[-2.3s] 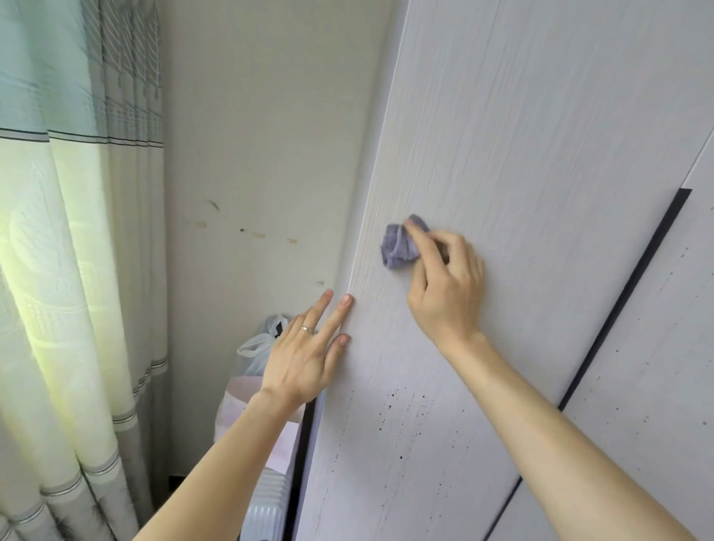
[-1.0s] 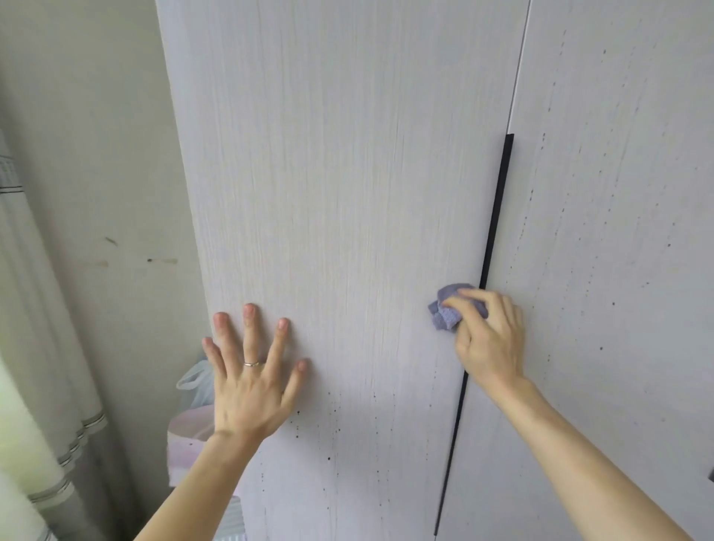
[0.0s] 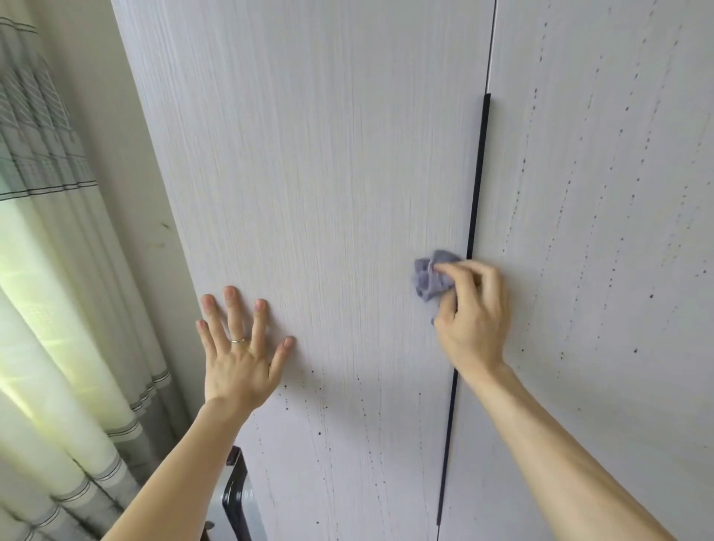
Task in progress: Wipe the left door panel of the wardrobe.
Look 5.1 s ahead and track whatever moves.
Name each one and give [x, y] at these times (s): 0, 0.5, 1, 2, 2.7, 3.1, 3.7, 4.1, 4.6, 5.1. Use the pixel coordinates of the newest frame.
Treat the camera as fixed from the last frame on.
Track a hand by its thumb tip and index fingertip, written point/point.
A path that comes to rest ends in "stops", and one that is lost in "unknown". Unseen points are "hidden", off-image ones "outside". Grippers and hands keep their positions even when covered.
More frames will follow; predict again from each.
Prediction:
purple cleaning cloth: [435, 276] [418, 407] [394, 350] [291, 381] [292, 414] [295, 372] [248, 372] [335, 372] [364, 371] [412, 396]
left hand: [286, 341]/[258, 294] [288, 340]/[259, 294] [265, 345]/[254, 304] [235, 433]/[246, 404] [244, 449]/[230, 433] [244, 447]/[234, 421] [241, 447]/[234, 421] [245, 447]/[239, 424] [247, 454]/[241, 425] [248, 456]/[241, 426]
right hand: [461, 292]/[442, 269] [444, 430]/[421, 406] [416, 359]/[400, 345] [312, 384]/[294, 372] [312, 417]/[291, 409] [313, 381]/[297, 363] [274, 382]/[249, 364] [354, 383]/[335, 365] [384, 380]/[364, 366] [429, 409]/[413, 385]

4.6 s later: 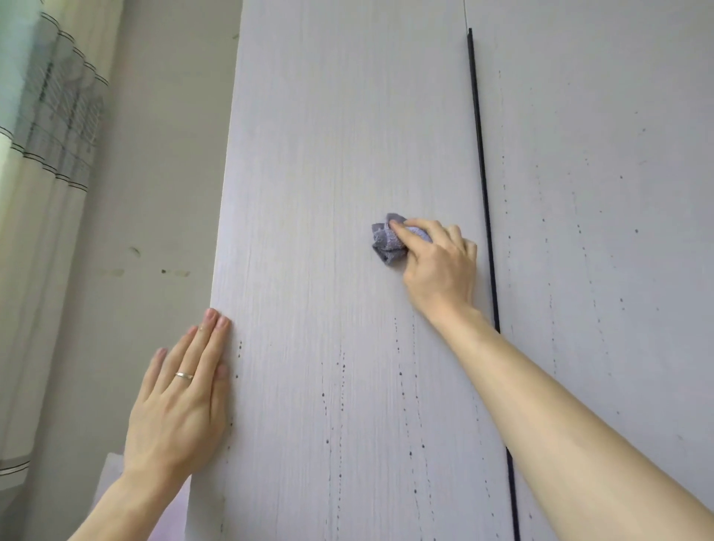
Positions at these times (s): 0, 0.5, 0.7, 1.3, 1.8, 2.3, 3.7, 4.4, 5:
purple cleaning cloth: [394, 239] [450, 268] [456, 336] [425, 377] [393, 363] [379, 322] [235, 314] [321, 455] [433, 400]
left hand: [215, 368]/[218, 323] [218, 368]/[218, 323] [218, 375]/[216, 328] [217, 382]/[214, 335] [215, 386]/[213, 339] [210, 396]/[209, 348] [193, 433]/[194, 391] [195, 452]/[222, 393] [217, 432]/[230, 377]
right hand: [416, 251]/[395, 227] [474, 275]/[450, 251] [479, 355]/[462, 321] [456, 389]/[433, 358] [418, 365]/[396, 340] [403, 335]/[383, 306] [262, 327]/[234, 299] [358, 448]/[319, 427] [459, 411]/[435, 380]

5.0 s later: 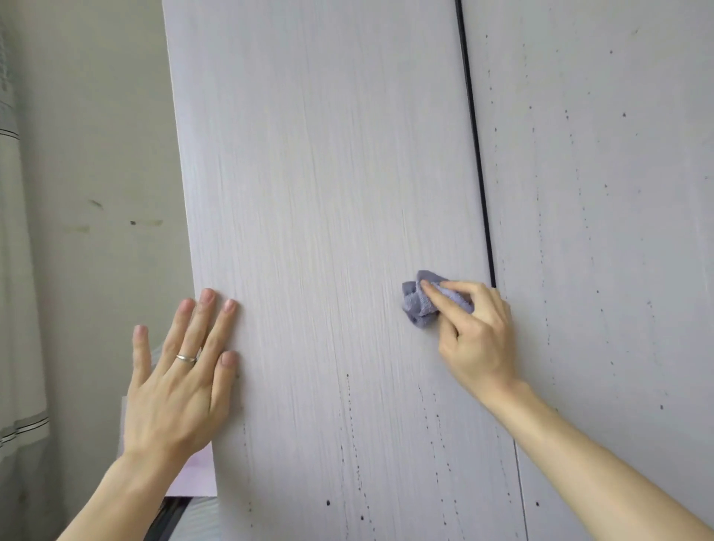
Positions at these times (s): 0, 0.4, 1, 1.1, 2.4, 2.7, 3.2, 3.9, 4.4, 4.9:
purple cleaning cloth: [428, 299] [454, 324] [414, 309] [387, 345] [291, 354] [348, 376] [393, 376] [446, 452] [469, 425] [445, 463]
left hand: [223, 351]/[225, 302] [224, 354]/[222, 303] [228, 358]/[225, 308] [226, 357]/[225, 307] [209, 421]/[199, 373] [208, 423]/[205, 375] [209, 424]/[205, 379] [211, 431]/[210, 386] stops
right hand: [453, 305]/[429, 281] [475, 334]/[457, 305] [437, 322]/[420, 293] [408, 360]/[388, 331] [321, 357]/[289, 335] [380, 375]/[344, 357] [421, 376]/[389, 357] [483, 463]/[448, 429] [495, 452]/[477, 408] [471, 481]/[446, 438]

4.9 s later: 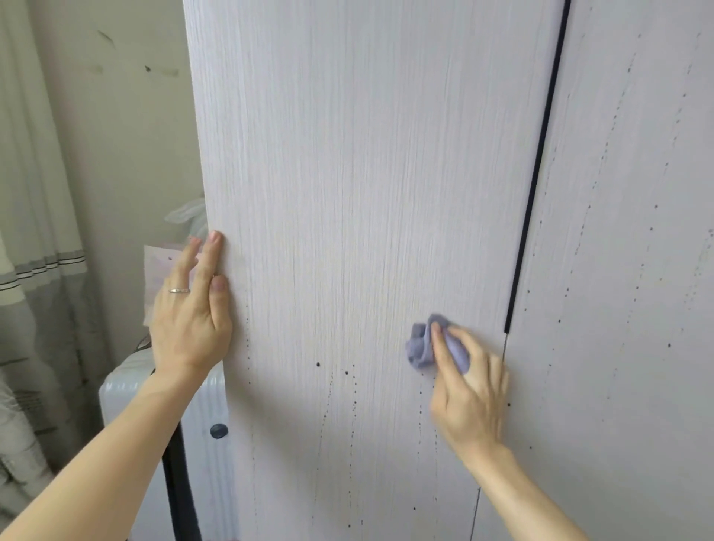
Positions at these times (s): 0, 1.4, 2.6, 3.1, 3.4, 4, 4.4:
purple cleaning cloth: [432, 345] [246, 263] [282, 416] [366, 412] [383, 373] [425, 376] [445, 447]
left hand: [211, 276]/[211, 235] [222, 350]/[220, 312] [225, 392]/[225, 354] stops
right hand: [453, 364]/[438, 323] [274, 270]/[244, 238] [310, 410]/[278, 394] [384, 410]/[360, 393] [403, 377]/[380, 355] [443, 387]/[427, 364] [467, 456]/[448, 434]

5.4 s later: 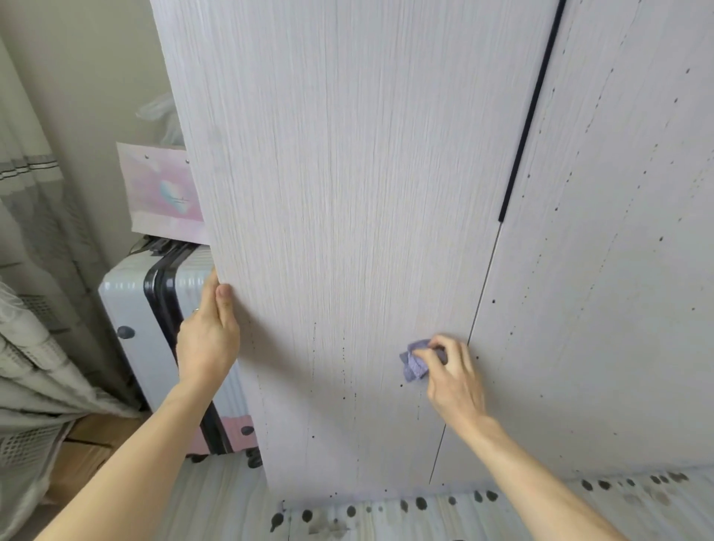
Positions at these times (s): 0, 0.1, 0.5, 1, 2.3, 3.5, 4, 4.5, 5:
purple cleaning cloth: [418, 360] [415, 361] [358, 364] [316, 365] [261, 338] [331, 398] [345, 391] [298, 368] [268, 377]
left hand: [223, 284]/[221, 263] [226, 293]/[224, 268] [227, 312]/[235, 305] [227, 327]/[233, 321] [235, 374]/[237, 347] [241, 387]/[237, 365] [244, 387]/[252, 414] [245, 387]/[255, 386] [242, 407]/[250, 389]
right hand: [433, 370]/[421, 352] [432, 370]/[412, 351] [375, 366]/[357, 356] [338, 362]/[311, 350] [291, 338]/[258, 324] [347, 389]/[326, 384] [362, 388]/[342, 378] [319, 370]/[300, 357] [291, 377]/[268, 364]

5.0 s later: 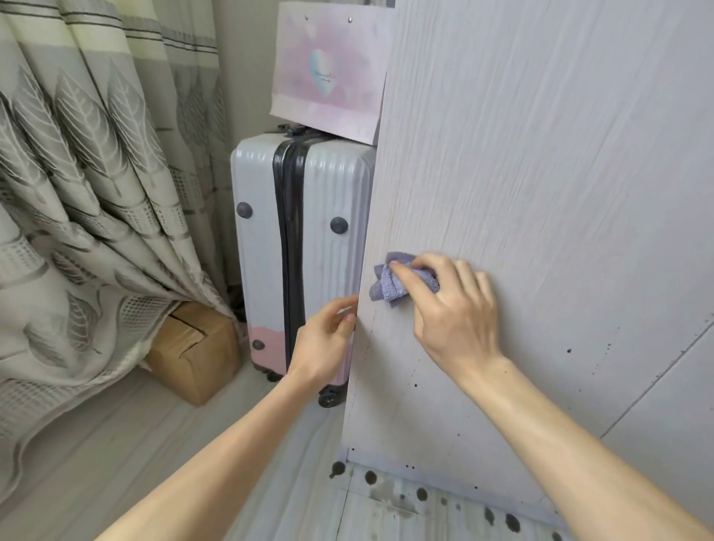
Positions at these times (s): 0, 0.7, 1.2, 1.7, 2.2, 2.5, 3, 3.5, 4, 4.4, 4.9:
purple cleaning cloth: [398, 278] [461, 362] [578, 367] [628, 362] [581, 428] [609, 395] [575, 424] [548, 454] [559, 416] [477, 389] [436, 388]
left hand: [350, 314]/[365, 296] [367, 339]/[386, 290] [453, 333]/[466, 290] [461, 336]/[473, 289] [458, 343]/[467, 295] [445, 352]/[456, 305] [449, 357]/[457, 310] [447, 358]/[455, 313] [416, 360]/[424, 313] [360, 367]/[354, 329] [332, 391]/[353, 336]
right hand: [428, 286]/[402, 261] [498, 372]/[467, 347] [603, 387]/[589, 354] [644, 383]/[647, 343] [592, 438]/[605, 414] [619, 406]/[636, 383] [579, 428]/[601, 415] [549, 454]/[570, 444] [562, 422]/[584, 405] [497, 405]/[484, 380] [455, 395]/[437, 377]

